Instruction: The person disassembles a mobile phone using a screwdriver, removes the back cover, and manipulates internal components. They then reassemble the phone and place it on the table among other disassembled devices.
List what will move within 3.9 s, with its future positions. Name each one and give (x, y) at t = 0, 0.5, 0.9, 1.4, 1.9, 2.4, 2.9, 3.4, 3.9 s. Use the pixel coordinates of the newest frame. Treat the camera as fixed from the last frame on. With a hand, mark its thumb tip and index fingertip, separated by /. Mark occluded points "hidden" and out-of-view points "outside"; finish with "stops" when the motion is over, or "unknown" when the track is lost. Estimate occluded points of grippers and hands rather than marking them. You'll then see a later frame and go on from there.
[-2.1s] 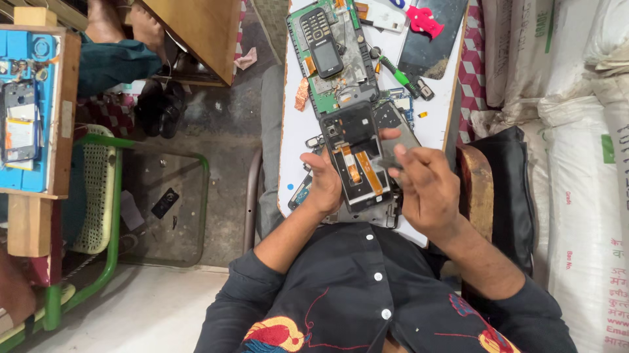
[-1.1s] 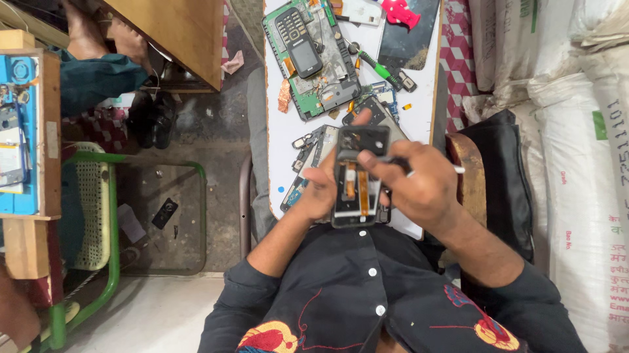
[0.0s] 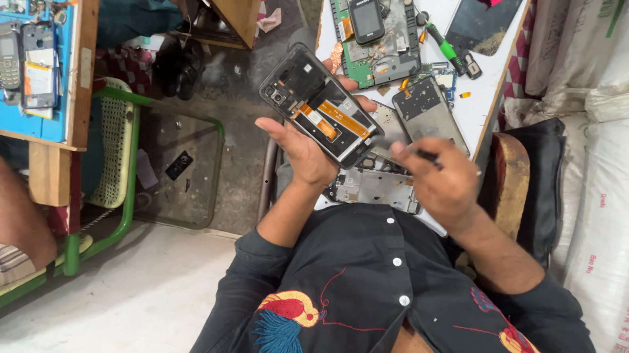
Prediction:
black phone frame with orange flex cables: (320, 105) (345, 121) (355, 141) (363, 134) (370, 145) (372, 137) (399, 134) (386, 135) (372, 130)
gray and white toothbrush: (437, 160) (494, 116) (473, 135) (470, 147) (472, 152) (478, 150) (449, 177) (407, 191) (389, 196)
gray metal-backed phone panel: (429, 120) (429, 120) (429, 120) (429, 120) (443, 142) (438, 138) (435, 131) (411, 128) (390, 121)
left hand: (254, 125)/(326, 69) (312, 105)/(363, 98) (349, 129)/(357, 118) (355, 135)/(363, 110) (363, 128)/(375, 118) (368, 125)/(369, 99) (409, 139)/(399, 85) (387, 128)/(396, 77) (376, 123)/(376, 70)
right hand: (406, 156)/(391, 142) (478, 118)/(475, 105) (440, 134)/(462, 105) (418, 152)/(469, 109) (439, 140)/(460, 129) (444, 142)/(447, 145) (416, 162)/(432, 128) (385, 182)/(400, 136) (389, 192)/(383, 147)

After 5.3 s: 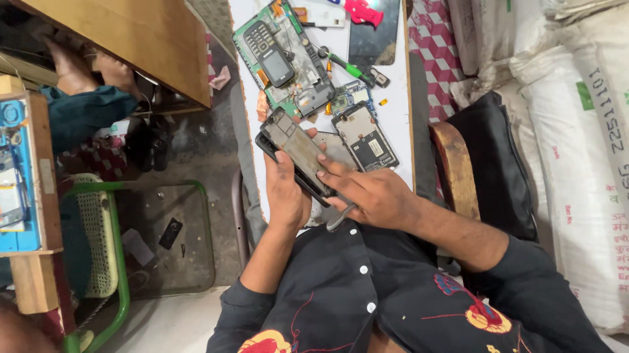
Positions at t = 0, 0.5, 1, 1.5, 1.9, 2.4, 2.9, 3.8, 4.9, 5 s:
black phone frame with orange flex cables: (290, 169) (299, 161) (302, 156) (296, 150) (300, 152) (314, 156) (321, 160) (331, 169) (325, 173) (323, 172)
gray and white toothbrush: (346, 213) (417, 145) (426, 110) (417, 111) (418, 111) (422, 109) (410, 113) (414, 118) (421, 123) (413, 133)
gray metal-backed phone panel: (299, 152) (340, 103) (365, 70) (361, 74) (362, 74) (363, 68) (361, 68) (354, 70) (349, 73) (349, 73)
left hand: (276, 149)/(287, 120) (274, 147)/(290, 124) (252, 143)/(294, 117) (249, 141)/(289, 112) (256, 142)/(293, 114) (278, 142)/(311, 117) (290, 143)/(322, 124) (307, 151)/(338, 134) (302, 155)/(326, 134) (299, 154)/(324, 134)
right hand: (333, 201)/(324, 173) (387, 130)/(379, 120) (407, 90)/(395, 85) (399, 98)/(392, 85) (397, 102)/(393, 81) (397, 105)/(398, 78) (382, 118)/(391, 80) (383, 115)/(389, 82) (389, 120)/(399, 90) (381, 132)/(384, 109)

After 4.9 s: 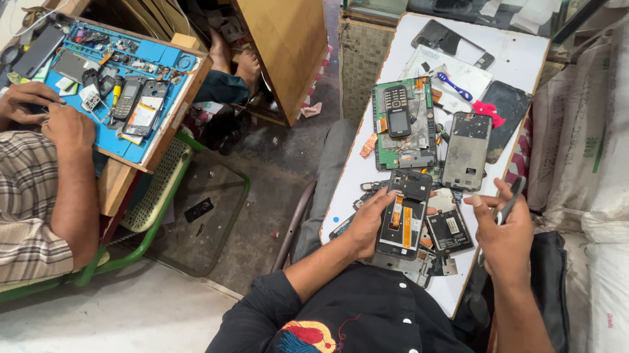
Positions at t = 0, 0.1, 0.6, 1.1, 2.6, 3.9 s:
black phone frame with orange flex cables: (404, 214) (403, 212) (410, 206) (492, 179) (485, 180) (484, 181)
gray and white toothbrush: (502, 216) (493, 220) (445, 227) (509, 219) (502, 220) (501, 218)
left hand: (394, 190)/(420, 184) (393, 188)/(419, 183) (389, 190)/(416, 182) (435, 238)/(442, 215) (441, 269)/(452, 217) (433, 251)/(441, 202)
right hand: (477, 200)/(492, 181) (466, 206)/(474, 189) (417, 231)/(418, 217) (498, 201)/(490, 196) stops

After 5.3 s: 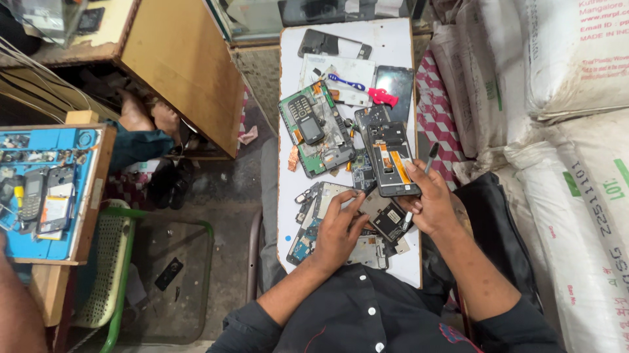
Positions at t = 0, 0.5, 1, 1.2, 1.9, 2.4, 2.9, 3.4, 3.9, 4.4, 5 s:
black phone frame with orange flex cables: (393, 159) (394, 157) (385, 147) (385, 147) (383, 151) (384, 150) stops
phone chassis with silver plate and black label: (384, 213) (362, 209) (327, 231) (326, 233) (329, 237) (325, 238) (330, 249) (337, 246) (334, 249) (335, 250) (328, 254)
left hand: (366, 218)/(363, 195) (342, 209)/(339, 187) (328, 209)/(333, 189) (329, 207)/(336, 188) (330, 213)/(328, 181) (330, 205)/(326, 178) (335, 201)/(346, 192) (345, 210)/(353, 197) (348, 217)/(350, 215) (347, 217)/(354, 215) (332, 208)/(350, 218)

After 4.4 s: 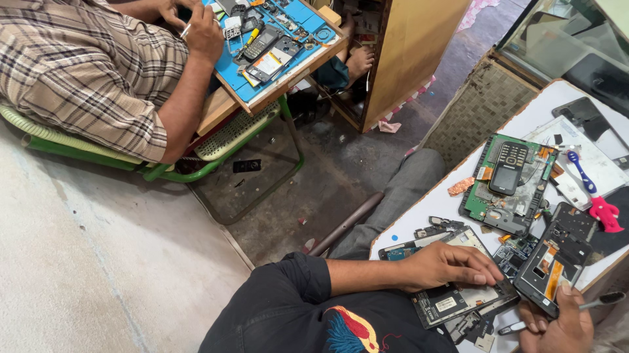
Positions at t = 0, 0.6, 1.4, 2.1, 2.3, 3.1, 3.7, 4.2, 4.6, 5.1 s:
black phone frame with orange flex cables: (555, 259) (555, 258) (557, 258) (556, 259) (556, 259) (560, 258) (563, 255) (564, 253) (562, 256) (569, 252)
left hand: (480, 279)/(487, 283) (479, 261)/(487, 283) (479, 276)/(490, 284) (480, 285)/(497, 264) (478, 287)/(496, 266) (483, 287)/(497, 280) (480, 287)/(499, 281) (482, 288)/(499, 281) (482, 285)/(499, 279) (481, 281)/(499, 278)
right hand: (567, 285)/(551, 284) (568, 287)/(549, 287) (569, 288)/(551, 286) (568, 288)/(553, 291) (569, 287)/(554, 292) (570, 287)/(556, 290) (558, 285)/(556, 280) (559, 282)/(557, 283) (556, 283)/(558, 280) (547, 285)/(595, 273)

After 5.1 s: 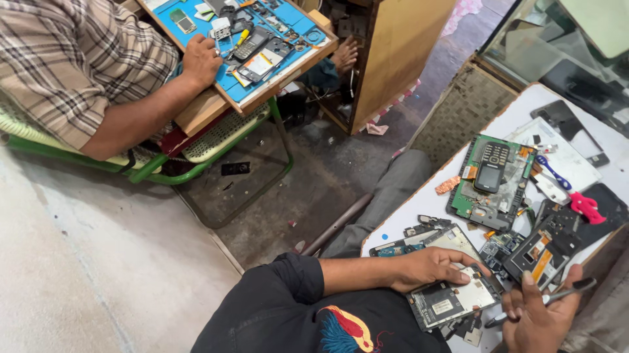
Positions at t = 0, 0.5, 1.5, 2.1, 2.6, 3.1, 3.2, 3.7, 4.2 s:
black phone frame with orange flex cables: (546, 249) (542, 250) (536, 250) (535, 248) (533, 245) stops
gray and white toothbrush: (541, 302) (541, 307) (529, 303) stops
right hand: (527, 281)/(571, 268) (521, 285)/(555, 264) (507, 281)/(538, 260) (504, 278)/(543, 260) (503, 277)/(544, 259) (508, 274)/(541, 257) (510, 274)/(542, 258) (513, 276)/(543, 258) (519, 278)/(546, 259)

